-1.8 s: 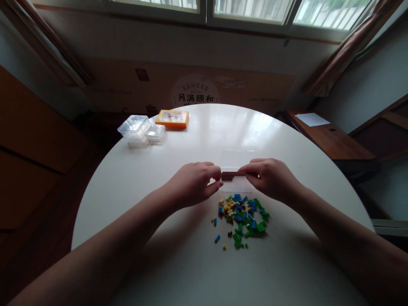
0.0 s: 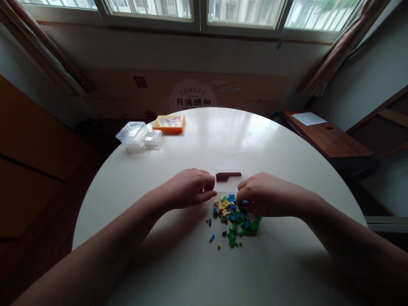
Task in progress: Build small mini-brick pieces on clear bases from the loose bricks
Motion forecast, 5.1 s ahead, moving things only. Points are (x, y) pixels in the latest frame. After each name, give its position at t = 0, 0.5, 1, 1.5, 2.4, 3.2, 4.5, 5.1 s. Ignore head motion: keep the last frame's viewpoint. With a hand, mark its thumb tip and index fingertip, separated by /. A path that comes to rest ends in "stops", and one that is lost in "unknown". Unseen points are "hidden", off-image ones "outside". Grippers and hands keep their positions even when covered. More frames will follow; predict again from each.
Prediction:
tiny brown brick: hidden (239, 190) (229, 183) (229, 182) (234, 184) (233, 183) (227, 178) (229, 178)
left hand: (214, 194)/(206, 195) (218, 189)/(214, 190) (231, 188)/(231, 190) (229, 186)/(228, 185) (219, 184)/(221, 184) (219, 187)/(220, 186) stops
right hand: (247, 205)/(249, 209) (245, 190)/(241, 193) (235, 186)/(231, 185) (234, 186)/(227, 183) (239, 183)/(235, 188) (244, 182)/(235, 187) (238, 178)/(228, 179) (240, 178)/(229, 179)

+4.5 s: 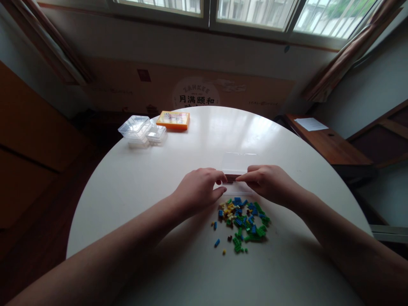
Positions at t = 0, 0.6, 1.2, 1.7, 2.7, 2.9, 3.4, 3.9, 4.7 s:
tiny brown brick: hidden hidden hidden hidden hidden hidden hidden (244, 201) (245, 191)
left hand: (224, 189)/(226, 186) (224, 189)/(226, 186) (224, 189)/(226, 186) (224, 189)/(225, 187) (218, 198)/(207, 198) (217, 202)/(205, 201) (218, 206)/(205, 202) (225, 200)/(212, 200) (245, 192)/(242, 196)
right hand: (245, 181)/(234, 181) (247, 181)/(235, 182) (246, 181)/(235, 182) (248, 180)/(237, 181) (277, 172)/(263, 168) (266, 189)/(255, 188) (258, 212)/(258, 220) (251, 203)/(249, 206) (248, 194)/(248, 193)

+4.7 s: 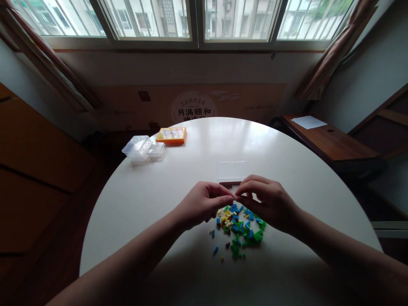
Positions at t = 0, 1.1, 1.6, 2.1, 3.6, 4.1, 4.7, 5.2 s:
tiny brown brick: (235, 199) (233, 189) stops
left hand: (235, 199)/(235, 203) (218, 188)/(217, 189) (218, 191)/(215, 191) (218, 191)/(216, 192) (212, 203)/(213, 206) (212, 215)/(213, 217) stops
right hand: (238, 201)/(238, 200) (238, 190)/(235, 191) (237, 190)/(233, 192) (240, 194)/(230, 195) (248, 210)/(236, 214) (251, 222)/(241, 228) (251, 219)/(246, 225) (252, 216)/(248, 222)

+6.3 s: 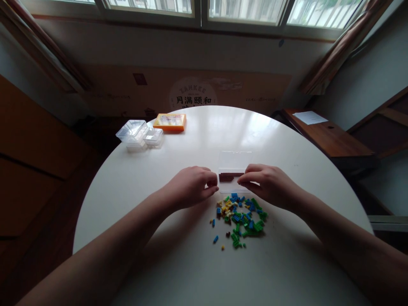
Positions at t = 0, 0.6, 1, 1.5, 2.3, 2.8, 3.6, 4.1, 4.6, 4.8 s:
left hand: (215, 189)/(214, 191) (216, 190)/(213, 192) (216, 187)/(215, 190) (215, 185)/(215, 187) (216, 187)/(220, 182) (217, 186)/(220, 182) (217, 186)/(220, 183) (216, 187)/(220, 183) (212, 194)/(209, 197) (211, 204)/(205, 203)
right hand: (243, 184)/(239, 186) (243, 181)/(236, 183) (244, 181)/(237, 182) (242, 182)/(239, 184) (241, 184)/(234, 185) (241, 184)/(234, 183) (241, 185)/(235, 185) (242, 183)/(235, 184) (260, 169)/(253, 169) (259, 176)/(251, 176)

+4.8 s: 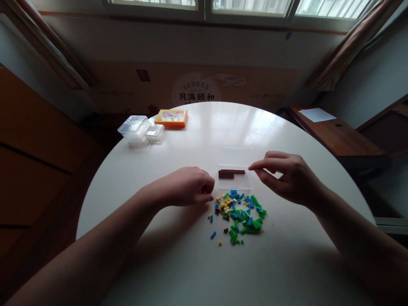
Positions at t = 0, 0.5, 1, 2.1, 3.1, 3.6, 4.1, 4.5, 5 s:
tiny brown brick: hidden hidden hidden hidden (231, 197) (239, 180) stops
left hand: (210, 200)/(204, 199) (216, 210)/(204, 206) (212, 209)/(204, 207) (205, 203)/(209, 209) (207, 192)/(212, 197) (208, 186)/(215, 191) (208, 187)/(215, 191) stops
right hand: (259, 173)/(251, 173) (241, 206)/(234, 207) (238, 208)/(231, 209) (238, 206)/(230, 211) (237, 200)/(236, 200) (241, 181)/(240, 183) (246, 176)/(239, 178) (248, 181)/(239, 185) (241, 179)/(239, 181)

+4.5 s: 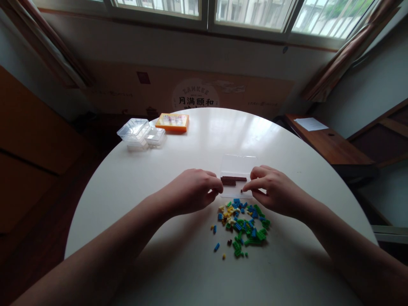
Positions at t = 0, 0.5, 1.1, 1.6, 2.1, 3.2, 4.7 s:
tiny brown brick: (242, 190) (241, 189) (240, 188) (238, 187) (238, 185) (237, 182) hidden
left hand: (213, 193)/(220, 198) (214, 193)/(221, 197) (213, 193)/(220, 197) (214, 193)/(221, 197) (213, 193)/(220, 198) (215, 194)/(221, 198) (235, 194)/(233, 194)
right hand: (251, 190)/(242, 194) (244, 187)/(242, 189) (244, 189)/(239, 192) (248, 188)/(238, 189) (250, 187)/(239, 189) (247, 185)/(237, 184) (242, 196)/(238, 193)

